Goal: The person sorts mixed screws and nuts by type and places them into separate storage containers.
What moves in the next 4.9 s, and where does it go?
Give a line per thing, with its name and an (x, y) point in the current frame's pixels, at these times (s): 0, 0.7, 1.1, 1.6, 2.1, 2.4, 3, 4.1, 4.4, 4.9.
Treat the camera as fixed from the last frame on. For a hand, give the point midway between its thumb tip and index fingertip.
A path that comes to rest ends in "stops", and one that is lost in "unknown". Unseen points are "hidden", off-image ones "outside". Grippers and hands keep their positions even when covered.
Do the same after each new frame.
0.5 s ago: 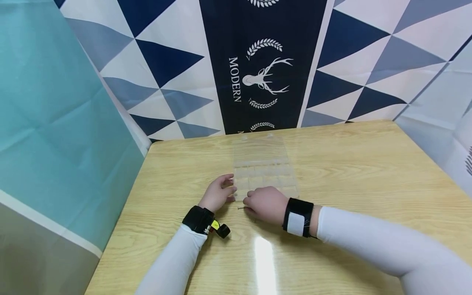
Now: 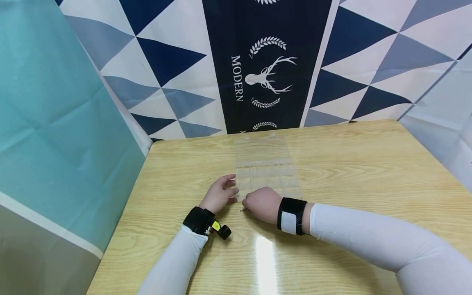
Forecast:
thin dark screw: (243, 210) (247, 186) (241, 177) (243, 178) hidden hidden hidden hidden hidden hidden
slim silver screw: (257, 218) (257, 218) (257, 218) (257, 218) (257, 218) (256, 217) (254, 216) (243, 175) (242, 177) (246, 178)
right hand: (258, 209) (261, 188) (254, 177) (254, 178) (260, 190) (264, 213) (266, 218) (252, 176) stops

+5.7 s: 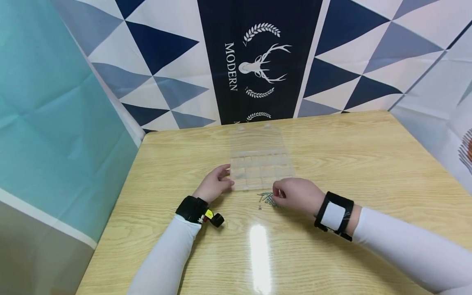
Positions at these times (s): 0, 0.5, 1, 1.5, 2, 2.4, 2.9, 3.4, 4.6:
slim silver screw: hidden (282, 210) (283, 206) (278, 194) (247, 167) (236, 166) (239, 170) stops
right hand: (283, 199) (290, 208) (293, 207) (286, 195) (258, 169) (247, 167) (248, 168) (252, 170) (279, 193)

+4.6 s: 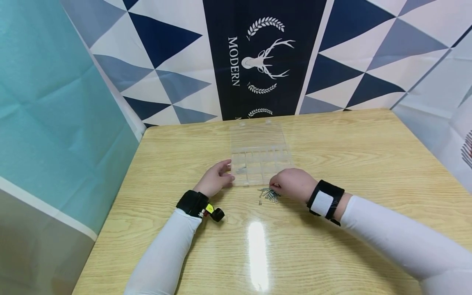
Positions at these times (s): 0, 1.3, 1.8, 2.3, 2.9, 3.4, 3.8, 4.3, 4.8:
long dark metal screw: (271, 188) (272, 185) (254, 170) (238, 163) stops
right hand: (281, 190) (282, 187) (263, 171) (249, 164) (250, 165) (260, 175) (270, 188) (276, 193) (280, 194)

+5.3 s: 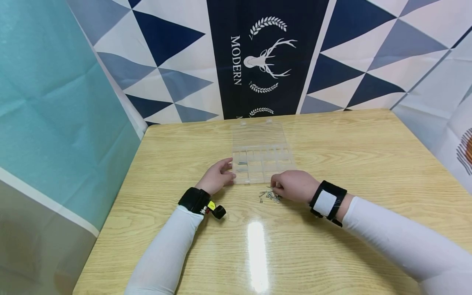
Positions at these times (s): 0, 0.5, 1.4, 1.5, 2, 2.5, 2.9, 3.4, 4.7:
long dark metal screw: hidden (274, 188) (274, 187) (274, 184) (258, 166) (244, 161) stops
right hand: (281, 189) (284, 191) (286, 189) (284, 186) (267, 167) (254, 162) (250, 163) (253, 165) (287, 187)

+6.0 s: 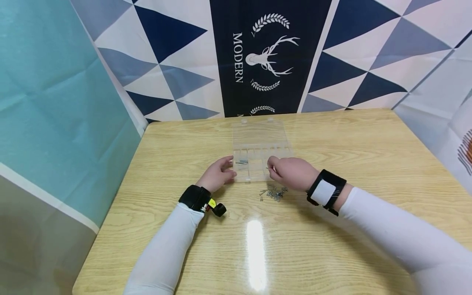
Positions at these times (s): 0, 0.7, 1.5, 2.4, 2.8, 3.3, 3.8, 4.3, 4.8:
short silver screw: (268, 169) (242, 169) (243, 178) stops
short silver screw: (270, 185) (270, 185) (270, 185) (270, 185) (268, 184) (267, 182) (242, 171) (240, 172) (242, 176)
right hand: (279, 170) (249, 169) (256, 173) (279, 186) (278, 188) (279, 186) (252, 172) (249, 172) (255, 177)

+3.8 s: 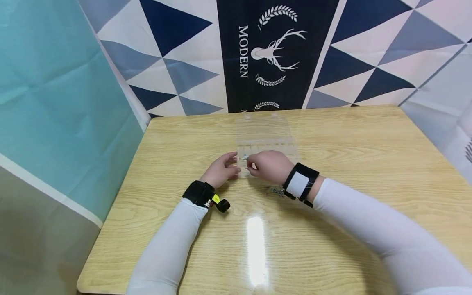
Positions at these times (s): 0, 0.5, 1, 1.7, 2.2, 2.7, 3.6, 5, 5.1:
short silver screw: hidden hidden hidden (267, 186) (268, 185) (268, 183) (247, 169) stops
right hand: (257, 169) (254, 170) (260, 175) (277, 188) (280, 188) (279, 185) (257, 169) (275, 188) (275, 189)

